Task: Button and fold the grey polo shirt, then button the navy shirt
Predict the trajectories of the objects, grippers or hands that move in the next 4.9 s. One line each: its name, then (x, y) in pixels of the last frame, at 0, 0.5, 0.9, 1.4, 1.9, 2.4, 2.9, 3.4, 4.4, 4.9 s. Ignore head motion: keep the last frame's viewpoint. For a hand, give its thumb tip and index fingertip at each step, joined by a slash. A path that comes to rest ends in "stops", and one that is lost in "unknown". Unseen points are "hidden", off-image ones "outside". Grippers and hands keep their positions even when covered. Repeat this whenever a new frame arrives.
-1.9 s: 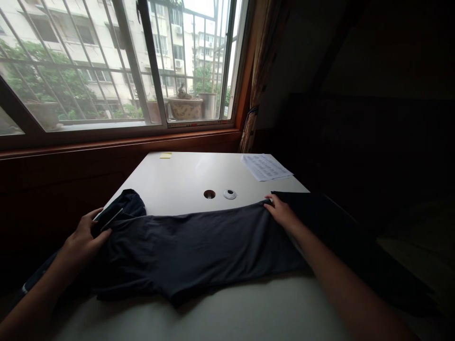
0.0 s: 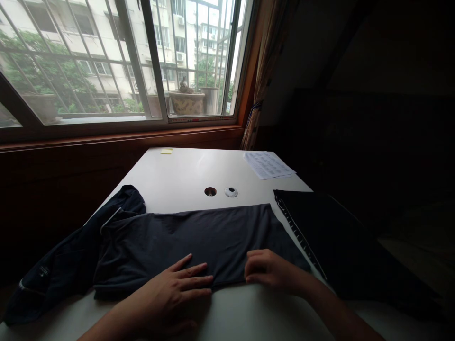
grey polo shirt: (204, 246) (204, 246) (204, 246) (204, 246) (204, 246) (204, 246) (204, 246) (204, 246) (225, 255) (188, 263)
left hand: (190, 326)/(217, 295) (209, 310)/(229, 297) (204, 305)/(225, 288) (203, 300)/(225, 290) (204, 302)/(226, 291) (189, 240)/(192, 222) (170, 228)/(167, 210) (158, 248)/(165, 228) (165, 261)/(175, 241) (151, 254)/(160, 241)
right hand: (247, 275)/(247, 275) (244, 268)/(232, 261) (258, 273)/(243, 264) (256, 272)/(241, 263) (252, 270)/(241, 267) (240, 250)/(231, 239) (256, 234)/(254, 218) (281, 238)/(287, 224) (310, 188)/(305, 187) (191, 248)/(184, 237)

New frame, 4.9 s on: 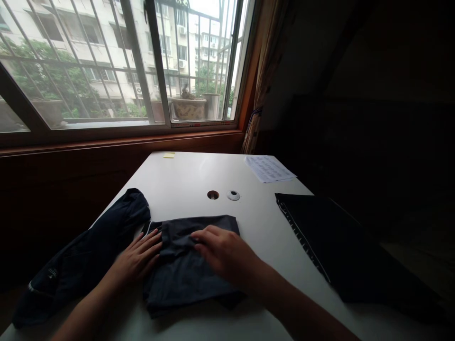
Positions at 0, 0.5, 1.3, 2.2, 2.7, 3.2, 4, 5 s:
grey polo shirt: (193, 265) (200, 264) (235, 251) (235, 253) (229, 255) (225, 257) (228, 264) (223, 264)
left hand: (156, 257)/(165, 244) (158, 255)/(163, 245) (207, 229)/(206, 224) (206, 226)/(204, 223) (206, 205)/(205, 200) (184, 228)/(184, 224) (250, 206)/(247, 203) (249, 224)/(255, 215)
right hand: (198, 250)/(191, 239) (248, 258)/(243, 231) (240, 310)/(233, 288) (240, 317)/(235, 301) (264, 268)/(258, 262) (203, 322)/(199, 315) (295, 264)/(287, 261) (280, 280)/(267, 258)

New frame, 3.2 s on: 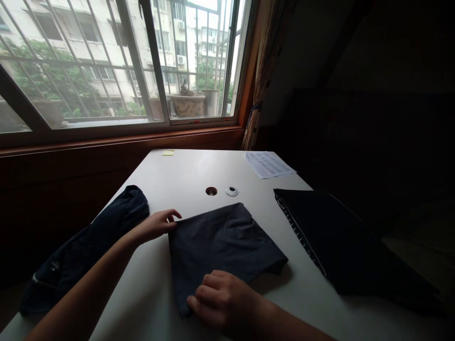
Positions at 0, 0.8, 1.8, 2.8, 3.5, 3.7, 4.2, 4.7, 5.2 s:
left hand: (180, 223)/(181, 219) (247, 202)/(245, 199) (246, 219)/(252, 210) (223, 235)/(229, 218) (203, 237)/(211, 220) (212, 257)/(216, 232) (205, 257)/(206, 230) (197, 249)/(193, 225) (188, 242)/(181, 222)
right hand: (197, 311)/(193, 304) (290, 258)/(283, 254) (275, 272)/(262, 251) (288, 286)/(270, 267) (257, 245)/(246, 228) (226, 242)/(221, 221) (219, 242)/(214, 220) (224, 223)/(221, 207) (245, 229)/(242, 213)

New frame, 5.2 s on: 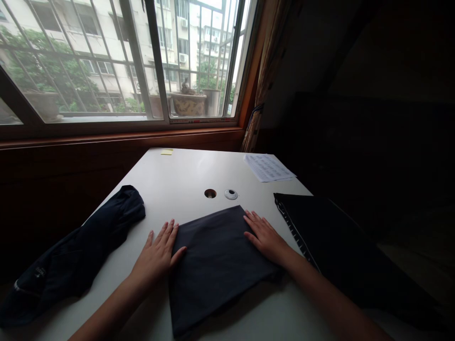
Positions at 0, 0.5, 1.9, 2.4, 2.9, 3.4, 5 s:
grey polo shirt: (217, 264) (217, 264) (233, 264) (235, 270) (240, 268) (274, 277) (355, 247)
left hand: (185, 248)/(178, 225) (183, 247)/(175, 225) (191, 267)/(196, 240) (201, 269)/(204, 242) (217, 245)/(214, 221) (253, 298)/(239, 237) (347, 257)/(312, 219)
right hand: (245, 235)/(242, 217) (252, 265)/(245, 240) (280, 241)/(275, 231) (268, 247)/(272, 231) (267, 253)/(271, 226) (303, 268)/(300, 234) (378, 241)/(372, 226)

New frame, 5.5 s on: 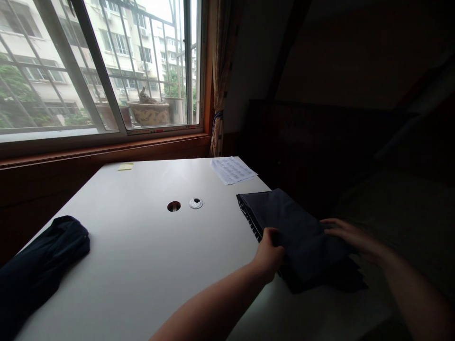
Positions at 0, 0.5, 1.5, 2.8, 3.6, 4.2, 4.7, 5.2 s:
grey polo shirt: (302, 237) (296, 237) (286, 238) stops
left hand: (284, 254)/(278, 232) (279, 278)/(292, 267) (273, 223)/(270, 209) (265, 219)/(260, 205) (294, 262)/(293, 239) (301, 296)/(306, 272) (289, 339)/(293, 303) (195, 324)/(212, 300)
right hand: (324, 228)/(320, 223) (342, 243)/(342, 236) (268, 203)/(264, 195) (272, 198)/(273, 193) (292, 229)/(287, 217) (298, 235)/(293, 220) (320, 257)/(310, 239) unknown

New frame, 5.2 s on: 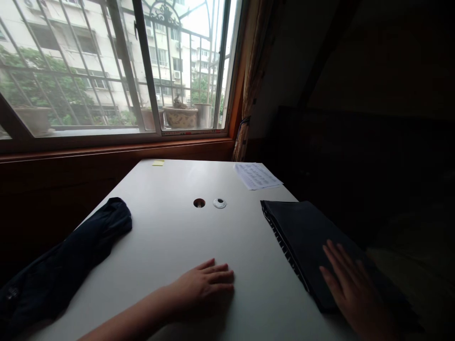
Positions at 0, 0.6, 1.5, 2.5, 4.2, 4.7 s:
navy button shirt: (64, 267) (68, 265) (184, 278) (211, 266) (189, 245) (169, 259)
left hand: (223, 309)/(239, 292) (70, 239)/(71, 234) (162, 229)/(180, 220) (166, 324)/(180, 292) (112, 194)/(117, 190) (114, 233)/(106, 226)

